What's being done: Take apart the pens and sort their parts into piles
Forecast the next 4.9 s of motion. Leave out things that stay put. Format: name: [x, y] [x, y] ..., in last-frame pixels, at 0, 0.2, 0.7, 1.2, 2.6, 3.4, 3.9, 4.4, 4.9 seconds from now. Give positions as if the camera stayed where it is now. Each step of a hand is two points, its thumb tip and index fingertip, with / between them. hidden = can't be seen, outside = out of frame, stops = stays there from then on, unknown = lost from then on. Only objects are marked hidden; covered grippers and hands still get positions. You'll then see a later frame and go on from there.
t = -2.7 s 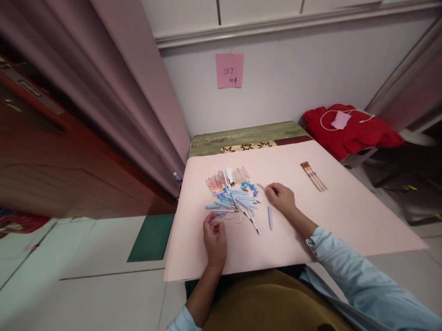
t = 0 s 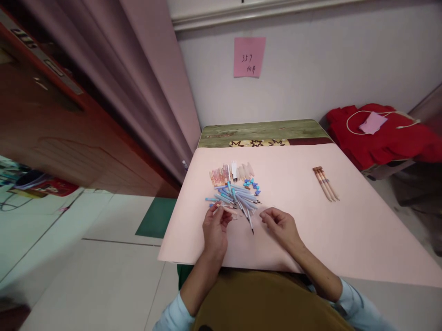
beige pen barrel: [229, 211] [219, 210] [219, 215] [215, 219] [224, 218] [267, 196] stops
lavender pen barrel: hidden [269, 219] [266, 210] [264, 211] stops
left hand: [222, 207]/[219, 204] [216, 207]/[215, 204] [217, 212]/[218, 209] [211, 215]/[211, 211] [223, 218]/[222, 211] [217, 214]/[221, 210] [212, 196]/[211, 195] [218, 185]/[220, 187] [218, 188]/[220, 188]
right hand: [262, 214]/[262, 220] [269, 213]/[274, 218] [267, 215]/[272, 220] [265, 211]/[272, 220] [230, 228]/[232, 225] [272, 204]/[273, 205] [273, 201]/[275, 198] [279, 199]/[278, 198] [279, 199]/[277, 198]

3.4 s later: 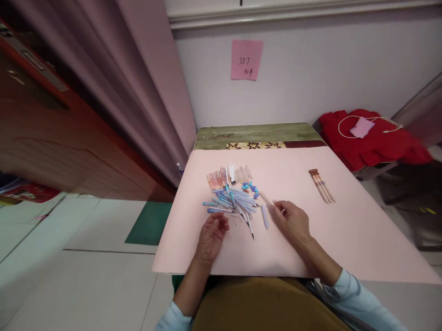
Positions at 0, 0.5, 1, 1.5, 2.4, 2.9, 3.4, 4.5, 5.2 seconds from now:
orange patterned pen tube: hidden hidden hidden hidden [215, 211] [209, 218] [210, 220] [211, 218] [218, 219]
left hand: [218, 220]/[220, 215] [211, 200]/[209, 199] [217, 189]/[218, 190] [217, 192]/[218, 192] [217, 212]/[211, 200] [209, 218]/[209, 207] [211, 221]/[211, 215] [211, 219]/[212, 214] [217, 222]/[217, 217]
right hand: [272, 207]/[273, 208] [273, 205]/[275, 201] [279, 202]/[277, 201] [279, 202]/[277, 201] [278, 203]/[276, 203] [280, 205]/[278, 203] [252, 221]/[250, 219] [246, 224]/[244, 222] [244, 220]/[244, 221]

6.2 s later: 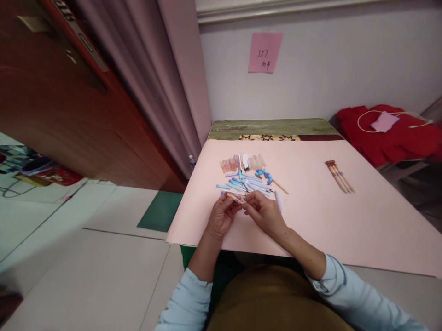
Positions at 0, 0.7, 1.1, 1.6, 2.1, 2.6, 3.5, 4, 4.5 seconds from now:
orange patterned pen tube: [234, 198] [226, 194] [230, 194] [231, 194] [230, 194] [231, 194] [231, 194] [231, 194] [235, 192]
right hand: [245, 205]/[246, 203] [262, 195]/[263, 197] [277, 198]/[274, 199] [272, 201]/[266, 200] [269, 200]/[264, 199] [268, 200]/[265, 200] [267, 203]/[262, 200] [271, 202]/[266, 199] [268, 200]/[267, 201]

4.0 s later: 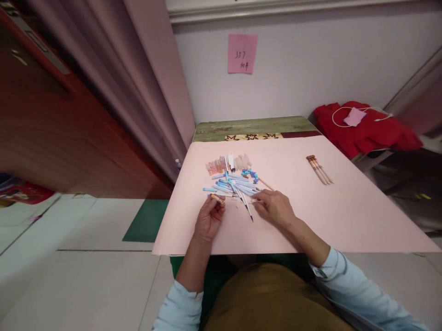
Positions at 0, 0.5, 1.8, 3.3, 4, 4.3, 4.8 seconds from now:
orange patterned pen tube: [217, 198] [221, 196] [227, 200] [226, 199] [220, 198] stops
left hand: [216, 199]/[217, 197] [220, 197]/[220, 195] [228, 202]/[226, 200] [227, 202]/[227, 198] [220, 199]/[220, 196] stops
right hand: [257, 201]/[253, 199] [254, 200]/[254, 201] [236, 204]/[238, 205] [239, 210]/[232, 203] [271, 196]/[269, 197] [267, 198]/[264, 199] [257, 195]/[259, 198]

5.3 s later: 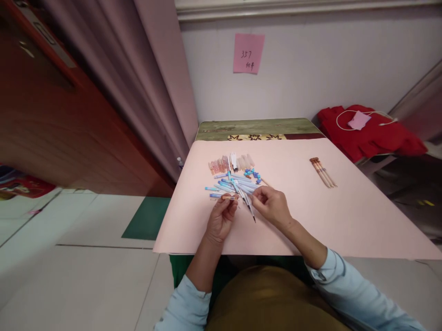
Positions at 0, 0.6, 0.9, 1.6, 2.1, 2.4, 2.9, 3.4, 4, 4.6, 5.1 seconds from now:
beige pen barrel: [266, 183] [266, 183] [266, 183] [266, 183] [266, 183] [269, 183] [271, 183] [270, 186] [240, 200] [235, 202] [235, 203]
white ink refill: [249, 207] [249, 207] [249, 207] [249, 207] [249, 207] [249, 207] [249, 207] [249, 207] [248, 205] [247, 203] [257, 196]
right hand: [253, 198]/[255, 201] [247, 195]/[247, 193] [247, 194]/[247, 195] [241, 200]/[238, 202] [236, 202]/[236, 199] [264, 185]/[263, 186] [277, 187]/[277, 188] [277, 191]/[278, 192] [242, 204]/[244, 205] [255, 212]/[257, 216] [261, 208]/[260, 206]

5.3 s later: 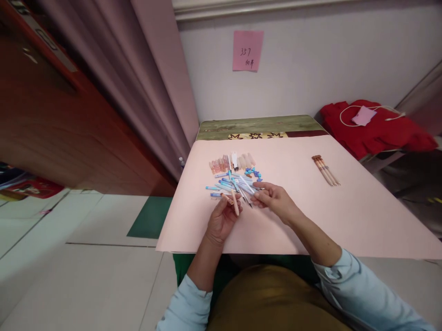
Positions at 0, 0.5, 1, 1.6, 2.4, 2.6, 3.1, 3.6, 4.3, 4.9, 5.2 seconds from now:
beige pen barrel: [235, 204] [238, 205] [239, 207] [240, 208] [244, 201] [252, 203] [249, 206] [253, 211] stops
white ink refill: [249, 186] [243, 172] [239, 178] [240, 183] [247, 192] hidden hidden hidden hidden hidden hidden
left hand: [226, 197]/[231, 200] [231, 199]/[234, 201] [232, 200]/[235, 202] [232, 201]/[236, 202] [232, 200]/[236, 203] [228, 197]/[232, 200] [227, 197]/[231, 198] [228, 198]/[232, 196] [235, 200]/[235, 198] stops
right hand: [256, 194]/[254, 188] [236, 176]/[241, 182] [236, 188]/[241, 189] [237, 190]/[243, 192] [245, 195]/[249, 198] [252, 204]/[255, 203] [254, 214]/[252, 211] [255, 215]/[250, 209] [252, 207]/[253, 207] [250, 209]/[250, 201] [252, 210]/[254, 212]

